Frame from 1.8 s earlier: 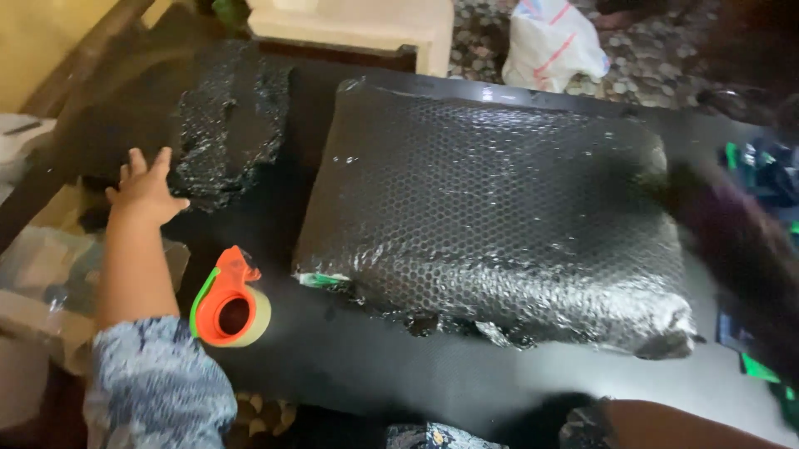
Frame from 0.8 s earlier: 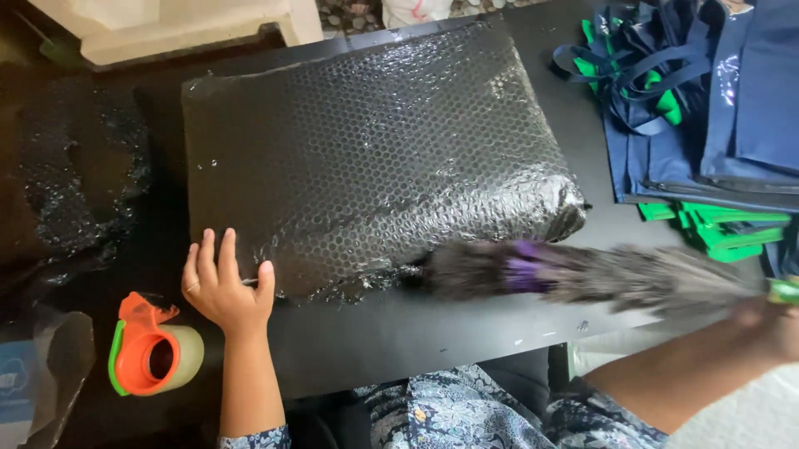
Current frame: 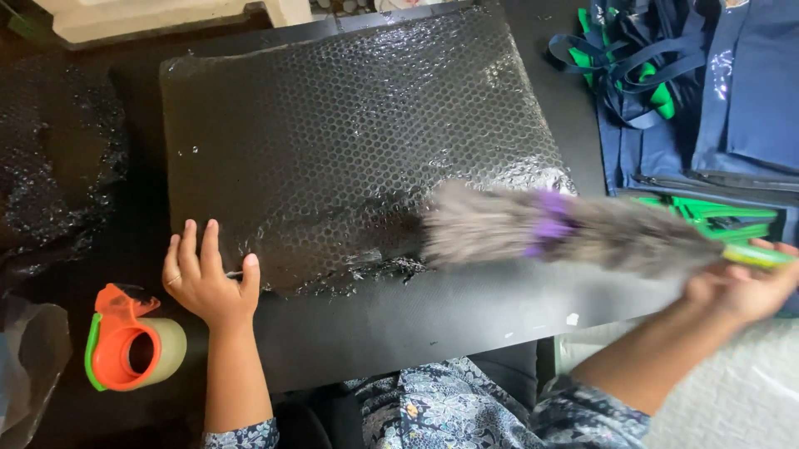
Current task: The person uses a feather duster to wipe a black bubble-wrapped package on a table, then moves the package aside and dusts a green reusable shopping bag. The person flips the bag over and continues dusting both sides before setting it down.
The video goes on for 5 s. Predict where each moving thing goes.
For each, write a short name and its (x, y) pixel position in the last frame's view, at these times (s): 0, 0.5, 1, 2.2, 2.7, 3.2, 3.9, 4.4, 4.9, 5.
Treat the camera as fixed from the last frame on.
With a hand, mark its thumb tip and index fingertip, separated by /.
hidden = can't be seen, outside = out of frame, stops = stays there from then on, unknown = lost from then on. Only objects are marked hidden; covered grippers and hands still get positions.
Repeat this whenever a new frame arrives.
feather duster: (599, 233) (575, 245) (782, 182) (613, 130) stops
black bubble-wrapped package: (362, 147) (362, 147) (362, 147) (347, 156) (369, 231) (574, 269) outside hidden hidden hidden
left hand: (246, 253)/(214, 225) (249, 253)/(214, 223) (256, 261)/(214, 227) (188, 213)/(193, 202) (189, 283)/(186, 271) unknown
right hand: (785, 255)/(782, 253) (774, 237)/(764, 230) outside (532, 165)/(546, 155) (600, 286)/(606, 265) outside outside outside (651, 226)/(690, 193) (655, 209)/(707, 168)

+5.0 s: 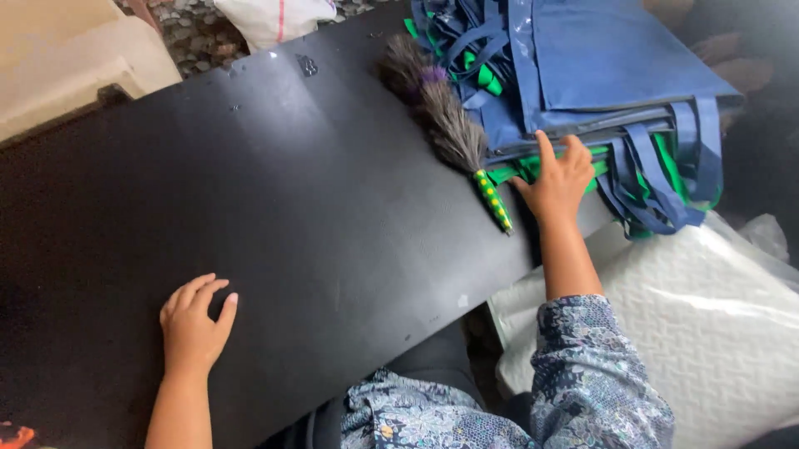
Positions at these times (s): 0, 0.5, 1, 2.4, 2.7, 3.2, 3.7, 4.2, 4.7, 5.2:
green reusable shopping bag: hidden (522, 163) (516, 158) (482, 126) (473, 123) (475, 86) (448, 62) (307, 79) (223, 236) (221, 215)
stack of blue and green bags: (587, 87) (591, 82) (582, 81) (575, 63) (566, 59) (581, 51) (582, 54) (585, 46) (574, 47) (568, 53)
left hand: (233, 298)/(225, 285) (381, 237)/(385, 223) (526, 145)/(493, 158) (495, 166)/(493, 162) (487, 161)/(486, 151) (446, 83)/(436, 76) outside (171, 113)/(176, 103) (113, 283)/(81, 248) (450, 190)/(458, 162)
right hand: (519, 182)/(539, 137) (553, 134)/(564, 128) (551, 130)/(561, 127) (561, 147)/(561, 118) (557, 147)/(559, 118) (575, 127)/(573, 104) (581, 128)/(573, 110) (571, 117)/(571, 96) (563, 119)/(573, 101) (539, 146)/(545, 117)

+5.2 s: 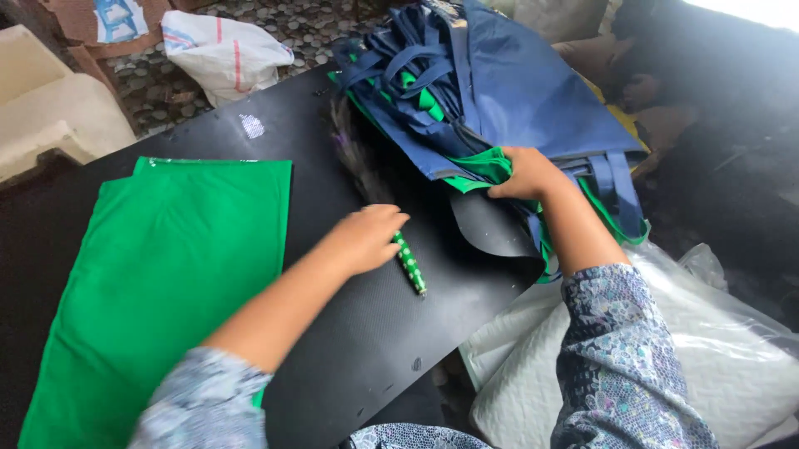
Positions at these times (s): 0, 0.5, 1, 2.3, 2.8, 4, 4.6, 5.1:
feather duster: (366, 178) (366, 178) (366, 178) (377, 165) (357, 156) (284, 299) (291, 213) (294, 121)
green reusable shopping bag: (169, 287) (169, 287) (169, 287) (195, 288) (143, 313) (219, 274) (164, 287) (164, 287)
stack of blue and green bags: (499, 106) (529, 49) (553, 10) (336, 189) stops
left hand: (397, 246)/(404, 217) (484, 258)/(508, 191) (515, 230)/(507, 188) (83, 404)/(51, 410) (18, 433)/(14, 428) (182, 410)/(149, 355) (140, 427)/(89, 398) (222, 419)/(185, 366)
right hand: (484, 194)/(487, 164) (546, 130)/(546, 112) (514, 167)/(507, 145) (410, 226)/(421, 210) (333, 210)/(342, 206) (389, 332)/(375, 310) (364, 266)/(365, 240) (344, 233)/(346, 201)

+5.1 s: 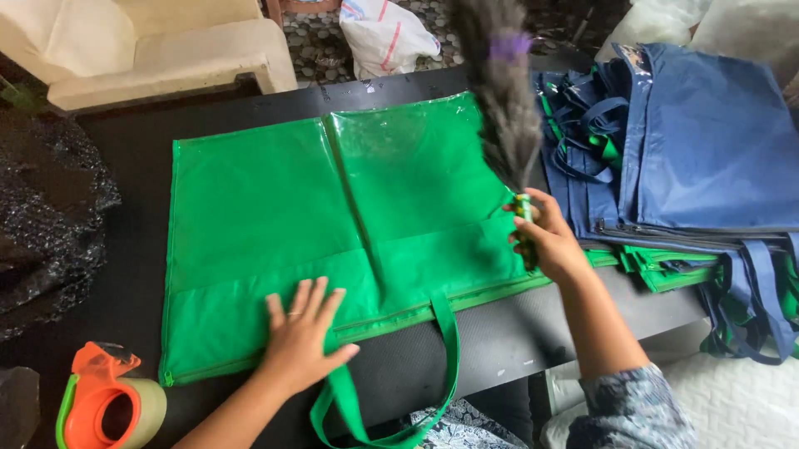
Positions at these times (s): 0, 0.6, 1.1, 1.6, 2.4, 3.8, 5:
feather duster: (512, 106) (308, 281) (310, 158) (313, 166) (339, 127) (416, 133) (461, 161)
left hand: (356, 348)/(340, 291) (426, 321)/(433, 280) (430, 330)/(435, 279) (429, 330)/(434, 279) (420, 320)/(433, 283) (400, 299)/(402, 264) (408, 309)/(404, 260)
right hand: (516, 222)/(524, 193) (441, 246)/(416, 233) (401, 199)/(391, 181) (403, 199)/(401, 188) (419, 176)/(418, 165) (485, 181)/(482, 175) (550, 198)/(549, 198)

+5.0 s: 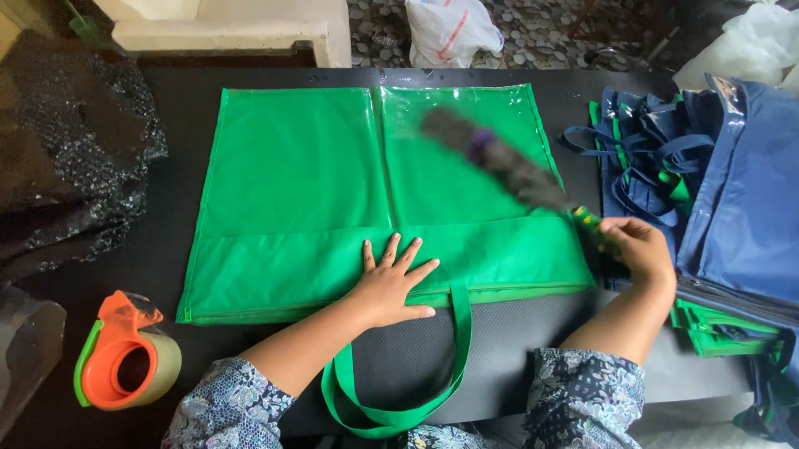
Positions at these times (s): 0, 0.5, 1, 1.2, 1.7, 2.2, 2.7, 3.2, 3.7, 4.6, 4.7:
feather duster: (514, 168) (453, 217) (531, 134) (456, 185) (577, 143) (585, 138) stops
green reusable shopping bag: (387, 196) (387, 196) (387, 196) (387, 196) (387, 196) (403, 174) (405, 170) (377, 160) (311, 19) (355, 157) (358, 160)
left hand: (434, 313)/(438, 261) (432, 313)/(436, 263) (432, 314)/(436, 263) (433, 312)/(437, 263) (433, 316)/(437, 266) (431, 309)/(426, 244) (429, 290)/(422, 222) (395, 190)/(392, 178) (376, 112)/(396, 101) (343, 208)/(357, 209) (352, 208)/(365, 210)
right hand: (603, 225)/(601, 224) (568, 238)/(566, 228) (590, 202)/(595, 196) (564, 226)/(560, 217) (600, 211)/(607, 206) (542, 216)/(571, 210) (549, 187)/(536, 169) (464, 292)/(435, 283) (466, 218)/(479, 187) (515, 188)/(556, 165) (529, 182)/(559, 166)

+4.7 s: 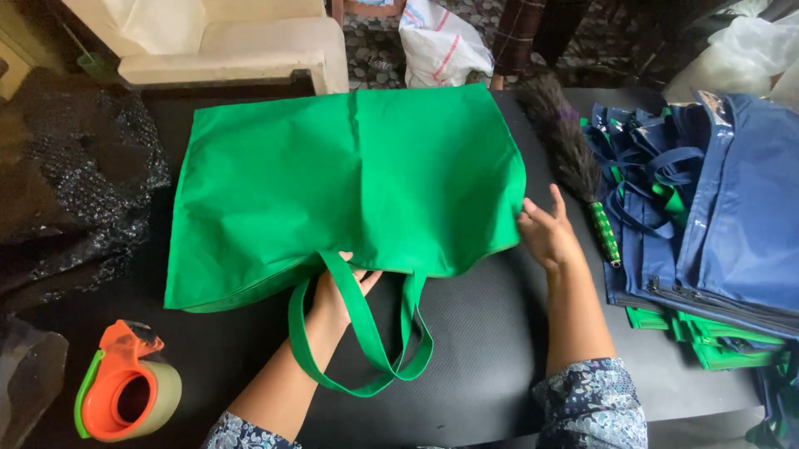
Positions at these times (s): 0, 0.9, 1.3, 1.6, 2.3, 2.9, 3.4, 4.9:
feather duster: (572, 156) (573, 152) (513, 98) (302, 212) (313, 216) (304, 256) (302, 230) (392, 240)
green reusable shopping bag: (356, 187) (390, 201) stops
left hand: (351, 235)/(364, 236) (399, 289)/(411, 284) (318, 369)/(321, 379) (390, 319)/(392, 292) (419, 316)/(426, 277) stops
right hand: (525, 203)/(554, 186) (593, 234)/(609, 228) (552, 202)/(543, 207) (437, 260)/(430, 232) (424, 231)/(418, 220) (425, 240)/(413, 230) (431, 235)/(416, 224) (506, 244)/(497, 238)

